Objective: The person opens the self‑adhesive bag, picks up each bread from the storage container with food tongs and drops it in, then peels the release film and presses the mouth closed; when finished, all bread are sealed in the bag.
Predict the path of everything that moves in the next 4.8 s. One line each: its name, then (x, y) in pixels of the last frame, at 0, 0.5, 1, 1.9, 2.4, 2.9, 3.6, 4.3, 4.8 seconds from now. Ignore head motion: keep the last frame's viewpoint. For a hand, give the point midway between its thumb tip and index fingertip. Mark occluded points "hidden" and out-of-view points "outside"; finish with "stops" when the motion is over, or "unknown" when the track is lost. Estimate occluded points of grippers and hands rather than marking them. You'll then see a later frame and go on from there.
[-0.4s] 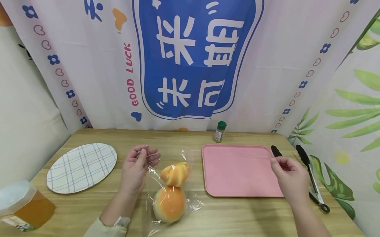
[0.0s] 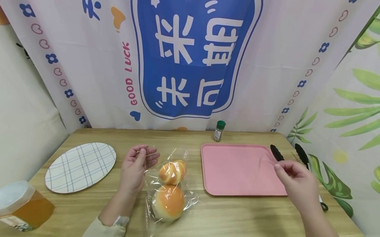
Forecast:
clear plastic bag with two bread rolls: (170, 186) (171, 186) (171, 186) (171, 186) (171, 186) (171, 186) (175, 185) (178, 183) (180, 184)
thin translucent release film strip: (262, 160) (252, 187) (256, 210) (251, 211) hidden hidden hidden hidden hidden
left hand: (142, 147) (142, 146) (143, 146) (143, 147) (144, 147) (142, 148) (140, 146) (153, 152) (152, 153)
right hand: (270, 166) (267, 184) (275, 205) (258, 186) (194, 152) (184, 148) (194, 152) (198, 152) (201, 153)

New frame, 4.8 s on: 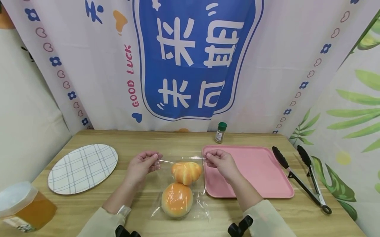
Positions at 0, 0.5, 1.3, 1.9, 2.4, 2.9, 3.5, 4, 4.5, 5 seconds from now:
clear plastic bag with two bread rolls: (181, 186) (181, 186) (184, 189) (184, 188) (184, 189) (183, 190) (186, 193) (186, 194) (179, 193) (178, 190)
left hand: (154, 154) (153, 156) (153, 161) (157, 163) (156, 163) (160, 163) (169, 165) (170, 166) (161, 165) (153, 163)
right hand: (202, 155) (203, 154) (206, 158) (204, 160) (203, 159) (203, 160) (190, 164) (182, 171) (199, 170) (192, 161)

